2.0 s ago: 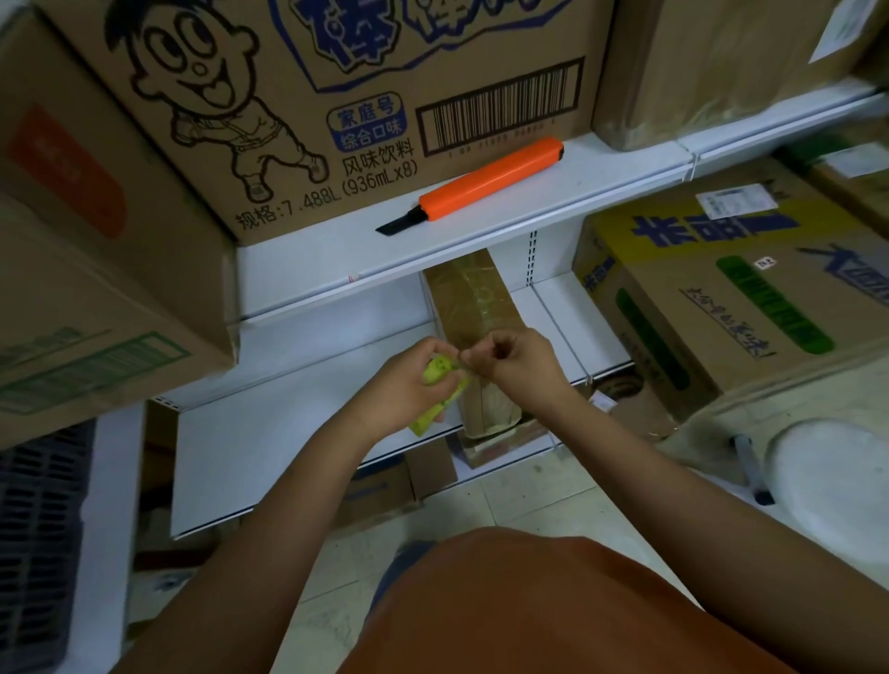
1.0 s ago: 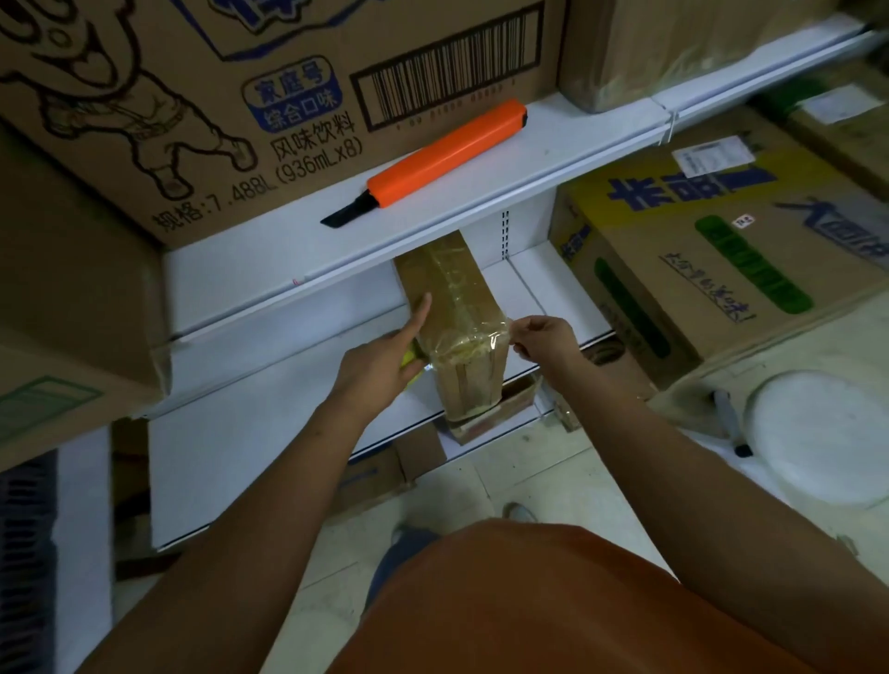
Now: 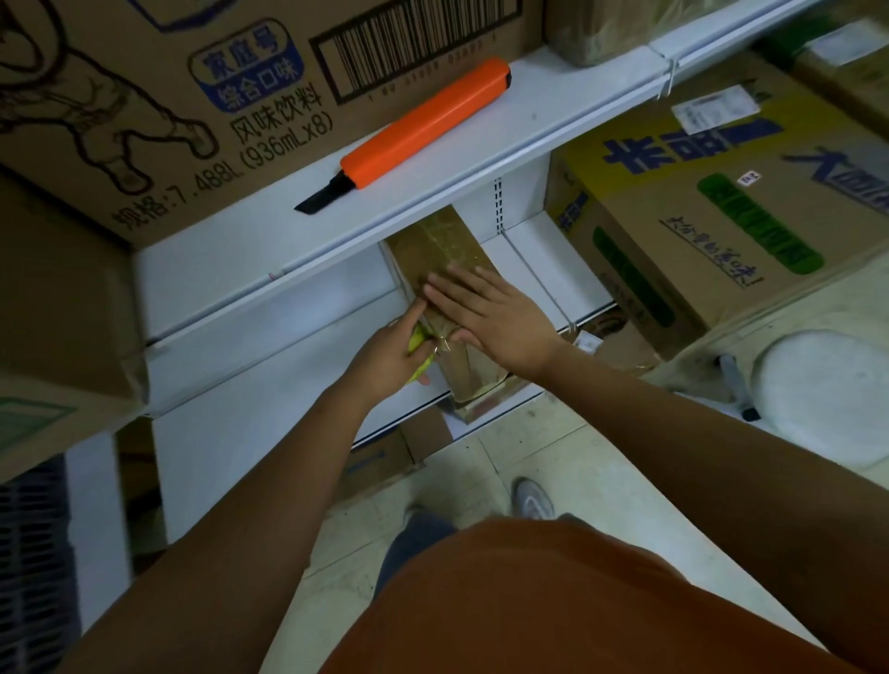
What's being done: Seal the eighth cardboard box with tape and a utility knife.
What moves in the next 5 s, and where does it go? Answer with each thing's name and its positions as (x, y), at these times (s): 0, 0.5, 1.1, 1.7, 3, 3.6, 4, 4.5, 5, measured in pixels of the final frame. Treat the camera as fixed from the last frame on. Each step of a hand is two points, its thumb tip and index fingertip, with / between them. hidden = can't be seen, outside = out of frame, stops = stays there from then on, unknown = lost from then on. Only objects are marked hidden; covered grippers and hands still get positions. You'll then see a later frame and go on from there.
yellow-green roll of clear tape: (420, 350) (410, 354) (431, 353) (503, 330) (455, 334) (450, 337) (442, 342) (427, 360) (387, 396)
orange utility knife: (413, 132) (413, 132) (431, 163) (574, 256) (506, 345) (499, 379) (504, 398) (485, 308) (493, 291)
flat cardboard box with grill picture: (447, 295) (447, 295) (447, 295) (483, 274) (454, 299) stops
left hand: (437, 337)/(433, 284) (421, 349)/(377, 284) (444, 330)/(417, 273) (522, 314)/(475, 257) (470, 313)/(473, 322) (465, 319)/(467, 327) (460, 322)/(458, 333) (446, 341)/(441, 351) (396, 353)/(395, 380)
right hand: (448, 330)/(432, 283) (430, 339)/(420, 294) (448, 174)/(452, 128) (526, 257)/(584, 242) (516, 381)/(520, 346) (492, 397)/(504, 385) (503, 425)/(516, 404) (463, 317)/(500, 274) (463, 322)/(510, 276)

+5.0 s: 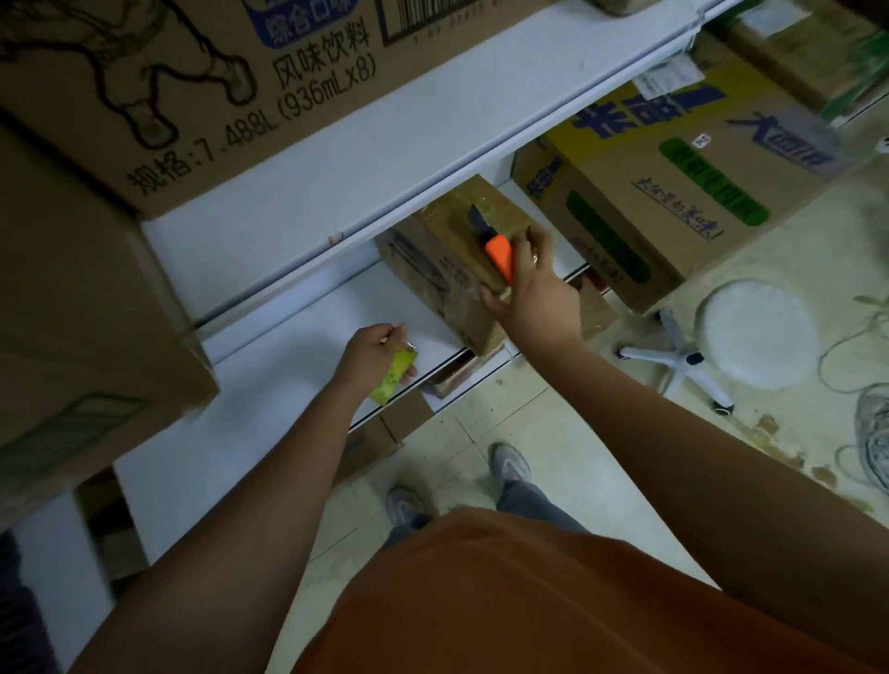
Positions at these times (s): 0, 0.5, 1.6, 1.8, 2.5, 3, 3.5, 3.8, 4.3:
yellow-green roll of clear tape: (393, 372) (420, 333) (402, 325) (375, 327) (346, 311) stops
orange utility knife: (501, 256) (516, 305) (452, 73) stops
flat cardboard box with grill picture: (456, 261) (456, 261) (456, 261) (456, 261) (456, 261) (456, 261) (474, 255) (464, 261) (474, 281)
left hand: (404, 327)/(406, 354) (431, 299)/(435, 307) (407, 291)/(377, 262) (364, 278)/(336, 266) (241, 278)/(271, 285) (430, 326)/(421, 322) (497, 282)/(479, 286) (505, 300)/(413, 311) (446, 345)/(419, 362)
right hand: (478, 288)/(520, 238) (507, 317)/(513, 278) (352, 254)/(362, 255) (302, 223)/(309, 227) (436, 269)/(421, 245) (462, 308)/(449, 265) (520, 267)/(525, 227) (526, 300)/(494, 295) (536, 310)/(542, 309)

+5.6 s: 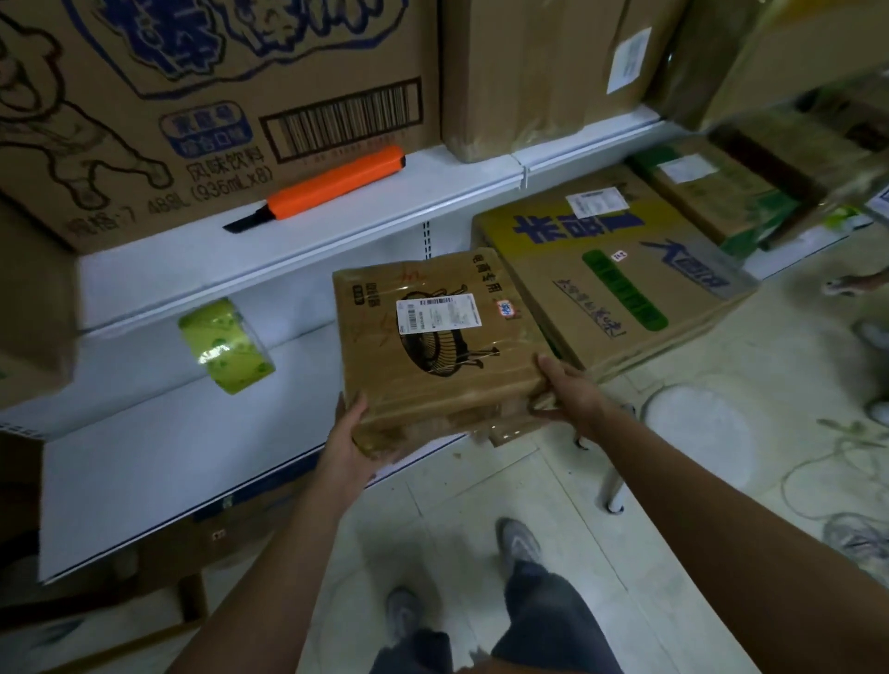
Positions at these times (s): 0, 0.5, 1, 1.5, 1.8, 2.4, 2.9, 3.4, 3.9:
yellow-green roll of clear tape: (226, 345) (226, 345) (226, 345) (226, 345) (249, 348) (247, 350) (240, 364) (232, 375) (202, 453)
orange utility knife: (325, 186) (325, 186) (325, 186) (325, 186) (325, 186) (325, 186) (325, 186) (325, 186) (320, 209)
flat cardboard box with grill picture: (440, 345) (445, 326) (449, 313) (442, 325) stops

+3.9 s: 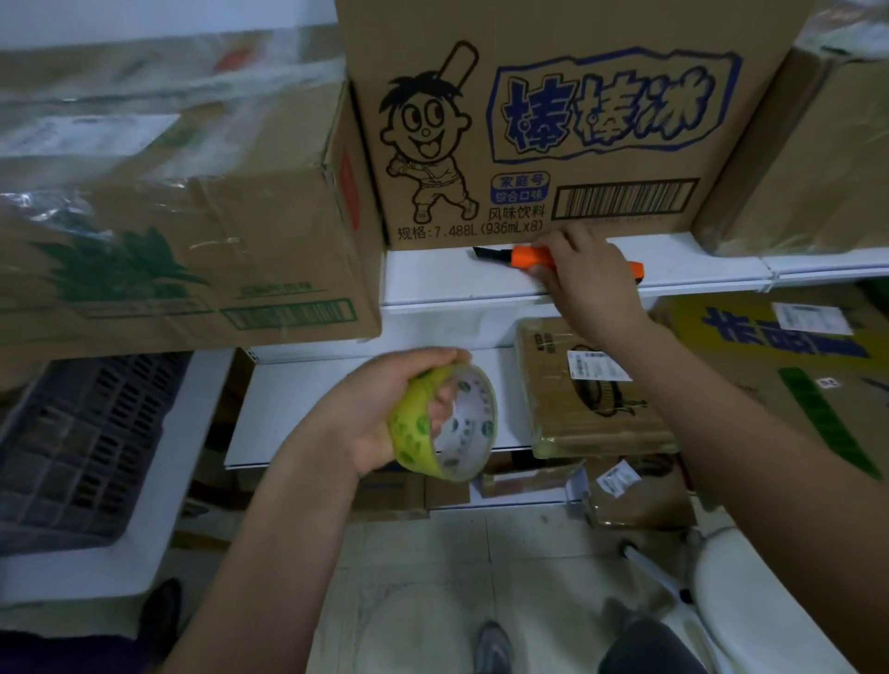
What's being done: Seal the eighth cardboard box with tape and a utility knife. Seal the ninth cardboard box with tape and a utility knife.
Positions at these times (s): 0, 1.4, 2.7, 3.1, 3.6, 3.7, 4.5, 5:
yellow-green roll of clear tape: (444, 421) (519, 582) (647, 540) (676, 533) (713, 549) (724, 554) (708, 580) (704, 573)
orange utility knife: (567, 261) (570, 505) (784, 509) (842, 506) outside outside (866, 572) outside
cardboard box with red side print and white label: hidden (664, 475) (748, 465) (781, 481) (829, 530) (839, 543) (850, 595) (798, 571)
left hand: (460, 356)/(470, 362) (515, 545)/(522, 549) (664, 524)/(666, 526) (696, 516)/(696, 519) (734, 530)/(734, 536) (756, 530)/(738, 535) (750, 564)/(720, 558) (729, 572)/(718, 563)
right hand: (536, 264)/(545, 242) (571, 513)/(571, 510) (763, 494)/(766, 506) (833, 511)/(832, 515) outside outside (865, 581)/(876, 593) outside

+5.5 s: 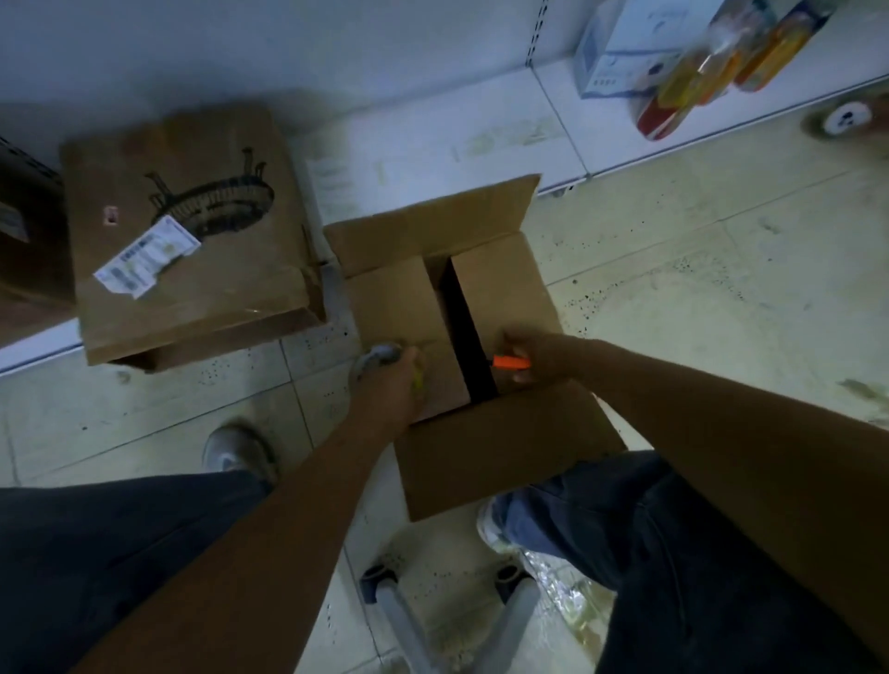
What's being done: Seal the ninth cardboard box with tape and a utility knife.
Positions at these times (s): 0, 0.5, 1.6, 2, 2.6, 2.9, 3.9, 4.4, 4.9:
yellow-green roll of clear tape: (386, 372) (375, 369) (353, 342) (351, 339) (310, 349) (355, 349) (316, 291) outside outside
orange utility knife: (517, 363) (477, 201) (517, 371) (532, 432) (510, 299) (536, 295) (617, 346) (373, 197) (322, 175)
cardboard box with red side print and white label: (458, 341) (457, 343) (464, 370) (457, 354) (433, 317) (448, 327) (469, 354) (77, 327) (126, 263)
left hand: (421, 386)/(411, 361) (409, 381)/(399, 346) (393, 360)/(388, 336) (386, 359)/(378, 334) (352, 340)/(333, 322) (381, 334)/(356, 338) (364, 306)/(333, 304) outside outside
right hand: (513, 377)/(512, 344) (484, 218)/(484, 194) (519, 395)/(499, 358) (533, 447)/(514, 428) (476, 327)/(541, 263) (506, 309)/(537, 305) (577, 349)/(601, 368) (332, 223)/(376, 258) (321, 205)/(335, 148)

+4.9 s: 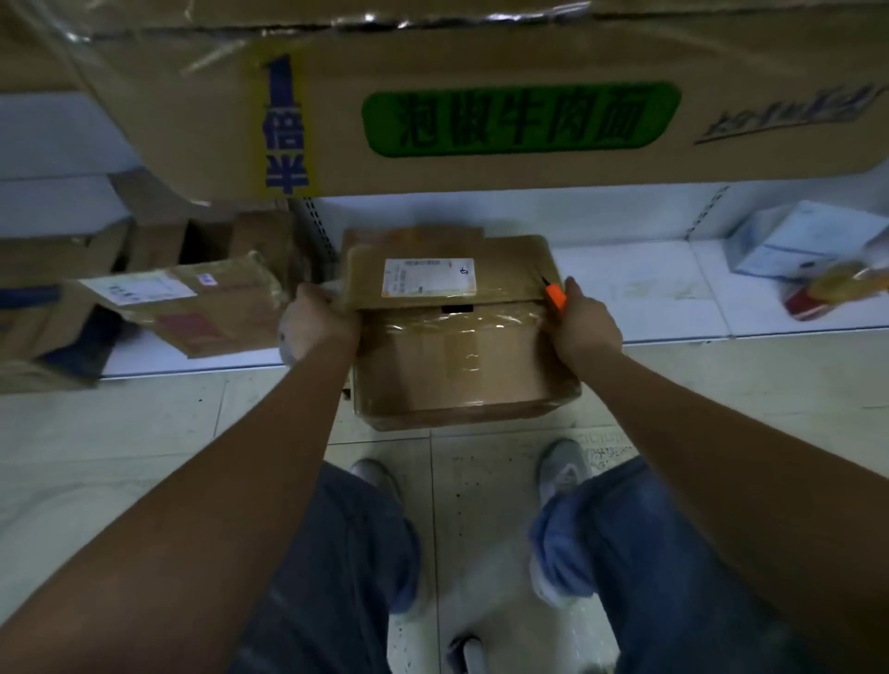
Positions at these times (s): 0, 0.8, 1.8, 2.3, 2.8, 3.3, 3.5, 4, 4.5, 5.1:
yellow-green roll of clear tape: (303, 328) (473, 306) (474, 312) (479, 337) (483, 309) (479, 296) (485, 297) (492, 306) (489, 305) (380, 307)
orange utility knife: (558, 299) (549, 306) (566, 277) (562, 312) (564, 316) (589, 315) (587, 317) (573, 345) (562, 334) (534, 321)
cardboard box with red side print and white label: (458, 331) (433, 330) (435, 338) stops
left hand: (357, 302)/(332, 300) (499, 272)/(516, 279) (517, 267)/(511, 300) (527, 309)/(519, 281) (479, 333)/(460, 309) (451, 307)/(439, 272) (463, 306)/(446, 274) (469, 311)/(452, 283) (467, 311)/(443, 297) (356, 311)/(340, 290)
right hand: (554, 318)/(571, 284) (516, 309)/(527, 289) (534, 271)/(534, 283) (547, 298)/(542, 324) (536, 299)/(538, 319) (567, 299)/(561, 308) (567, 304)/(561, 311) (544, 328)/(556, 340) (532, 309)/(549, 333) (514, 316)/(529, 330)

